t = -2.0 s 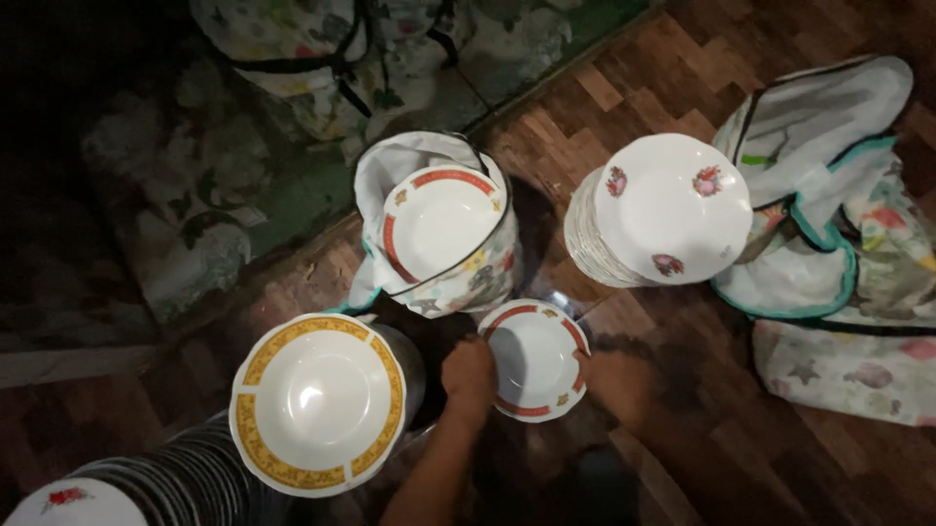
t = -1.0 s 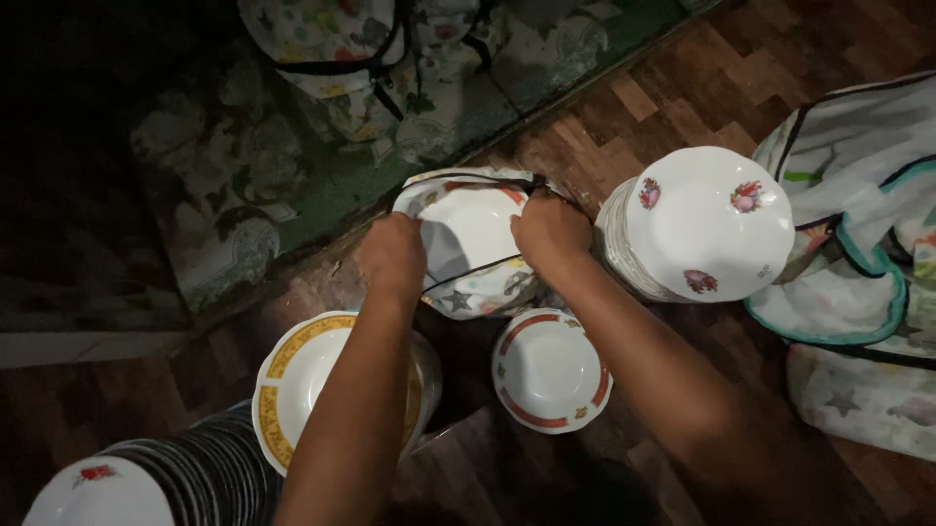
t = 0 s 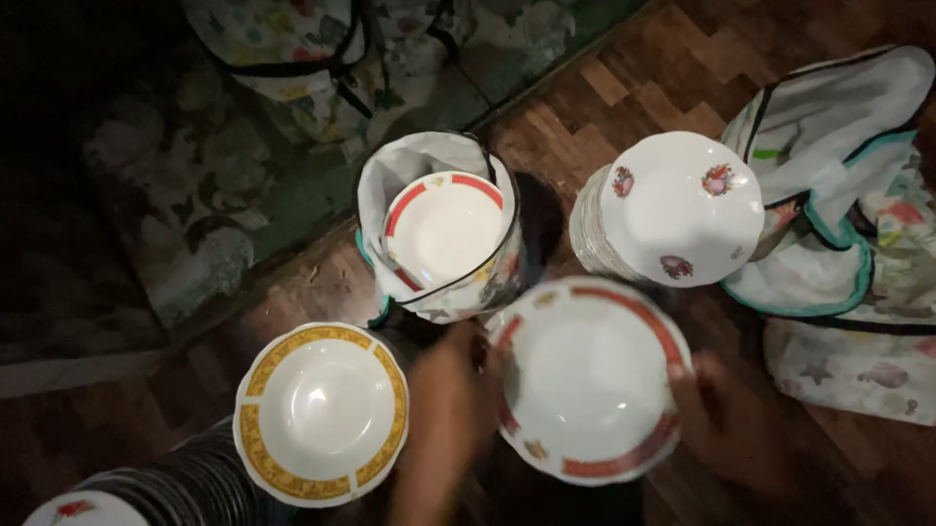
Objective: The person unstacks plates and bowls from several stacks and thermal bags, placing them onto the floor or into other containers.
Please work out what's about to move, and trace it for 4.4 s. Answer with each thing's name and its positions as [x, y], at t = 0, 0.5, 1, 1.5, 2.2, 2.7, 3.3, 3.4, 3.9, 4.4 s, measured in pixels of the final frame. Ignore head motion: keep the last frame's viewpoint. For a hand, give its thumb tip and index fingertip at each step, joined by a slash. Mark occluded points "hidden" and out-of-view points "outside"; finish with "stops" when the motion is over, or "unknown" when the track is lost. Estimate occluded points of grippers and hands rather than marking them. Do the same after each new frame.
white bowl with red-brown rim band: [588, 380] [544, 371] [544, 365] [494, 370] [494, 370] [494, 370] [494, 370] [494, 370] hidden hidden
white bowl with bright red rim band: [445, 229] [445, 229] [445, 229] [445, 229] [434, 215] [434, 202] [582, 379] [575, 379] [549, 364] [542, 359]
left hand: [499, 351]/[488, 335] [485, 348]/[486, 349] [487, 342]/[486, 352] [510, 315]/[506, 306] [370, 215]/[366, 222] [357, 211]/[353, 219] [509, 341]/[494, 339] [512, 347]/[497, 345] [500, 332]/[488, 338] [489, 328]/[489, 340]
right hand: [682, 368]/[684, 386] [595, 363]/[599, 378] [587, 352]/[597, 356] [545, 285]/[559, 277] [472, 196]/[494, 181] [479, 172]/[497, 169] [644, 358]/[640, 367] [627, 356]/[628, 366] [593, 345]/[609, 337] [584, 345]/[603, 331]

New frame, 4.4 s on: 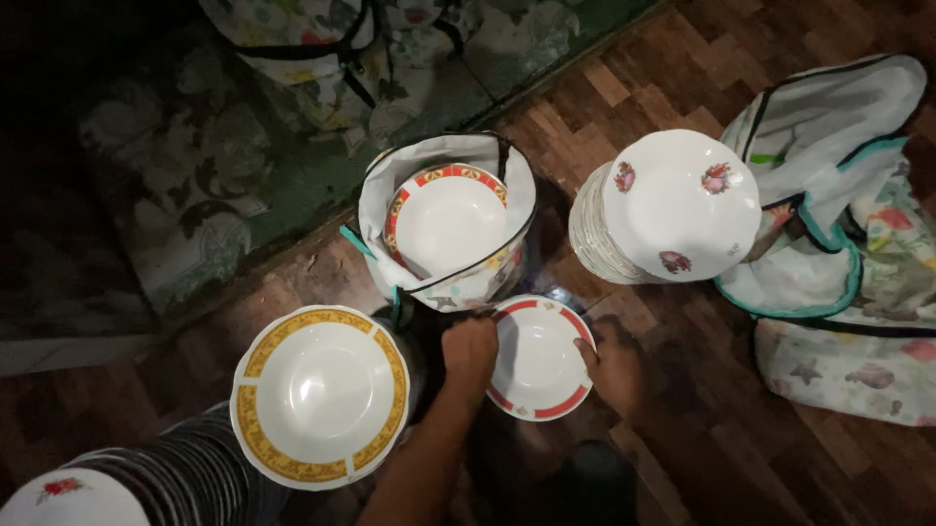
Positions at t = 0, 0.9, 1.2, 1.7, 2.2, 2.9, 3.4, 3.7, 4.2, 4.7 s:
white bowl with red and gold rim: [448, 222] [446, 219] [444, 218] [450, 191] [573, 374] [536, 371] [540, 371] [526, 360] stops
left hand: [484, 326]/[485, 339] [394, 216]/[380, 226] [390, 212]/[376, 224] [379, 204]/[367, 206] [501, 330]/[496, 347] [483, 343]/[477, 341] [485, 348]/[480, 337] [462, 220]/[446, 229] [388, 234]/[383, 234] [373, 234]/[364, 238]
right hand: [579, 344]/[598, 331] [482, 206]/[506, 201] [488, 206]/[507, 195] [512, 179]/[530, 165] [635, 364]/[637, 368] [577, 359]/[590, 355] [578, 349]/[607, 346] [489, 246]/[499, 232] [483, 212]/[501, 216] [483, 208]/[500, 204]

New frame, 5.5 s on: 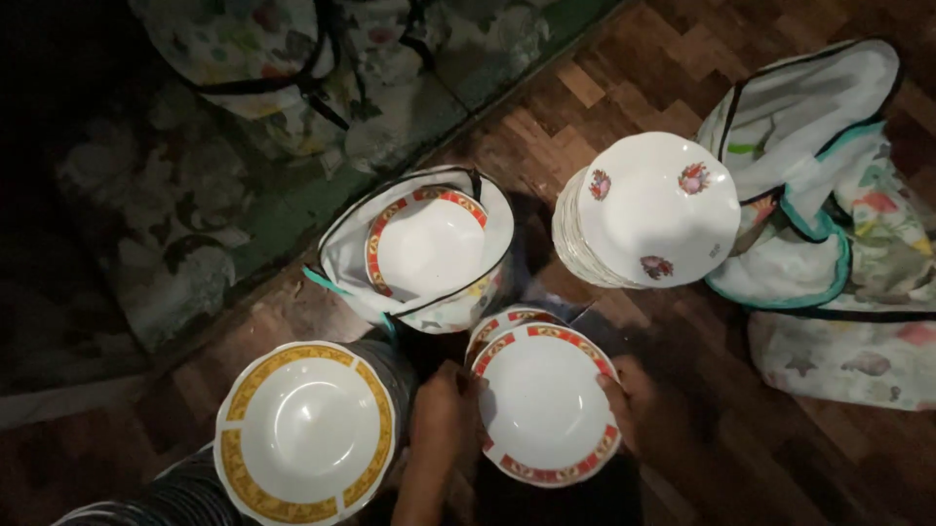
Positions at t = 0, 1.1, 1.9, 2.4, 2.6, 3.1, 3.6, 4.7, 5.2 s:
white bowl with red and gold rim: [546, 405] [521, 385] [521, 385] [521, 385] [521, 385] [521, 385] hidden hidden hidden
white bowl with red and gold rim: [429, 245] [429, 245] [428, 254] [413, 247] [415, 222] [555, 408] [537, 398] [523, 390] [523, 390]
left hand: [483, 381]/[479, 389] [484, 367]/[470, 370] [371, 245]/[373, 249] [354, 243]/[346, 244] [330, 213]/[317, 215] [483, 388]/[477, 391] [471, 386]/[471, 387] [380, 245]/[382, 243] [359, 252]/[359, 256]
right hand: [602, 383]/[605, 381] [560, 346]/[582, 340] [471, 227]/[482, 231] [448, 219]/[453, 202] [500, 216]/[508, 197] [638, 390]/[633, 388] [587, 397]/[593, 397] [456, 234]/[476, 226] [465, 230]/[488, 231]

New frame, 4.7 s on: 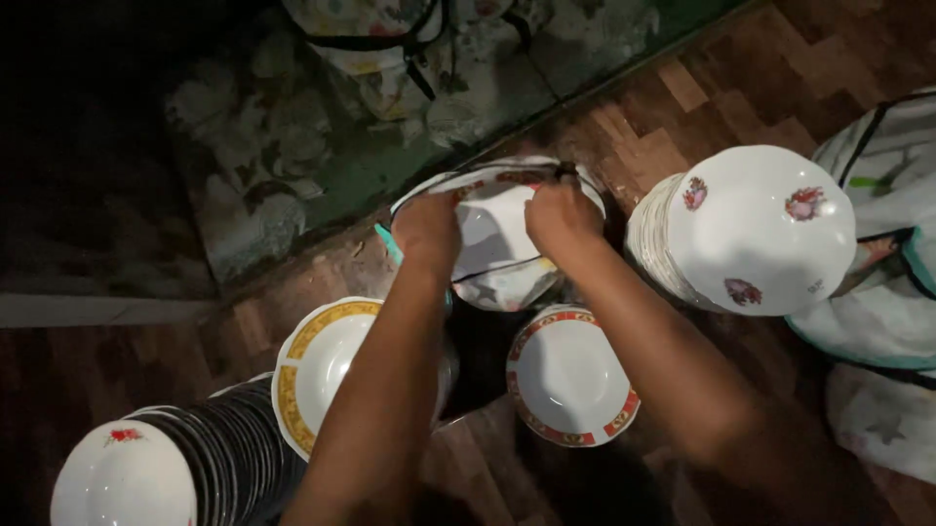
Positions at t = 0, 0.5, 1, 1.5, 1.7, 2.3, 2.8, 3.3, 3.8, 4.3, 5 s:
white bowl with red and gold rim: [493, 228] [483, 232] [587, 256] [611, 405] [604, 402] [587, 401] [575, 388] [575, 388] [575, 388] [575, 388] hidden
white bowl with red and gold rim: hidden hidden hidden [507, 243] [507, 243] [507, 243] [507, 243] [498, 237] [488, 221] [606, 325] [591, 395]
left hand: [445, 208]/[445, 207] [419, 213]/[417, 218] [445, 217]/[439, 204] [540, 358]/[534, 356] [528, 367]/[531, 368] [528, 357]/[521, 360] [489, 246]/[481, 258] [439, 215]/[438, 224] [442, 238]/[431, 232] [480, 302]/[480, 288] [520, 364]/[520, 363]
right hand: [526, 208]/[547, 203] [538, 206]/[558, 211] [691, 255]/[702, 256] [666, 391]/[661, 408] [655, 393]/[653, 406] [633, 392]/[646, 402] [545, 254]/[555, 246] [538, 222]/[555, 229] [544, 204]/[561, 198] [710, 369]/[710, 343] [649, 397]/[651, 406]

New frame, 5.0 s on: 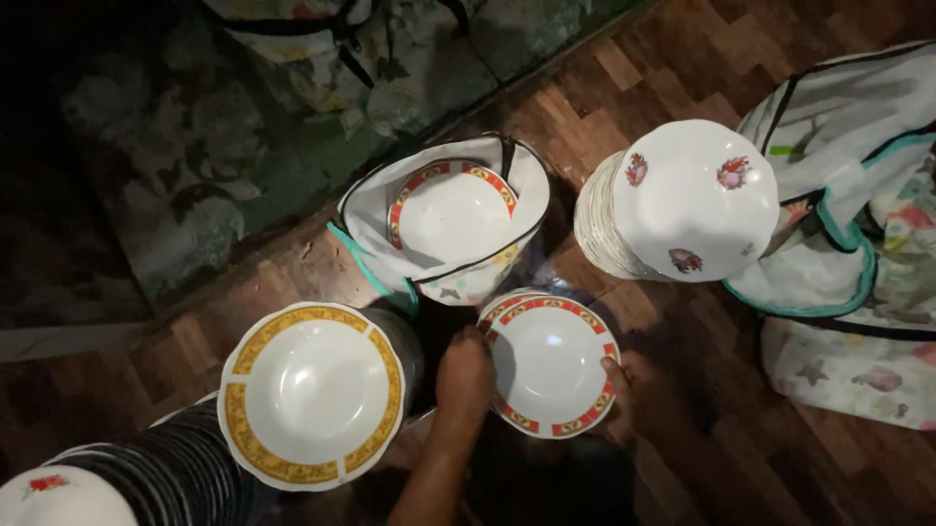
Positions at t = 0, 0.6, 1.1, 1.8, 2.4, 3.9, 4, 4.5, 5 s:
white bowl with red and gold rim: [452, 213] [452, 213] [452, 213] [452, 219] [463, 172] [547, 362] [531, 367] stops
white bowl with red and gold rim: hidden hidden hidden hidden [456, 222] [456, 222] [456, 222] [456, 222] [437, 227]
left hand: [480, 341]/[480, 341] [487, 333]/[476, 338] [431, 208]/[428, 207] [395, 193]/[396, 201] [376, 163]/[372, 152] [474, 334]/[471, 340] [493, 337]/[477, 344] [403, 219]/[405, 221] [388, 213]/[390, 208]
right hand: [607, 364]/[609, 373] [590, 369]/[605, 372] [464, 186]/[482, 184] [501, 201]/[517, 214] [542, 185]/[558, 202] [589, 364]/[612, 362] [582, 343]/[609, 339] [485, 197]/[490, 204] [494, 218]/[498, 221]

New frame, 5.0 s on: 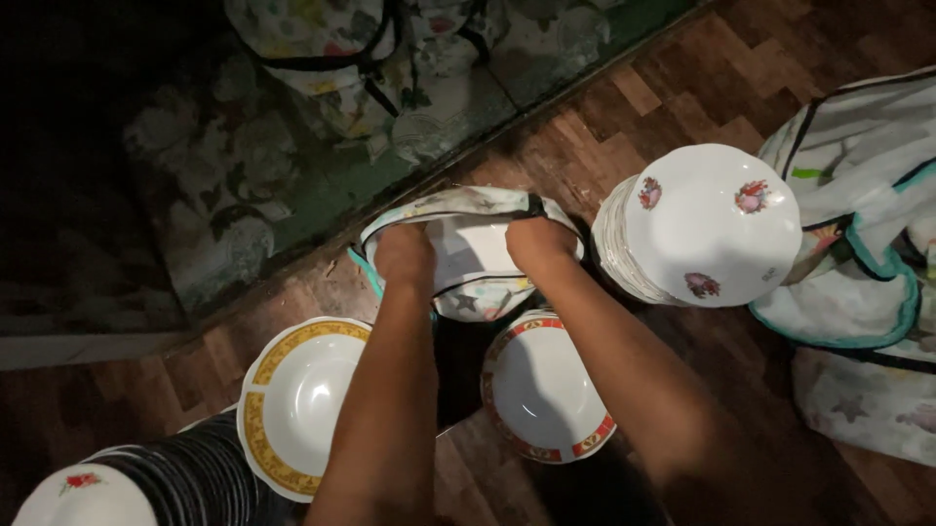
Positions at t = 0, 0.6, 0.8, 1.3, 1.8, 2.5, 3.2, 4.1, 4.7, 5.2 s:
white bowl with red and gold rim: [471, 248] [455, 240] [476, 219] [628, 416] [576, 411] [565, 402] [558, 394] [558, 394] [558, 394] hidden
white bowl with blue patterned rim: hidden hidden hidden [486, 248] [486, 248] [486, 248] [471, 258] [494, 229] [596, 425] [572, 417]
left hand: [417, 230]/[420, 225] [407, 214]/[407, 207] [414, 191]/[409, 201] [541, 372]/[533, 380] [501, 376]/[496, 381] [492, 374]/[488, 382] [421, 242]/[424, 222] [426, 198]/[415, 207] [521, 392]/[523, 387] [504, 385]/[494, 386]
right hand: [521, 237]/[525, 240] [479, 232]/[493, 233] [505, 224]/[510, 219] [697, 399]/[696, 406] [621, 403]/[636, 411] [623, 417]/[634, 382] [525, 253]/[527, 254] [546, 222]/[550, 218] [656, 411]/[654, 423] [622, 411]/[633, 417]

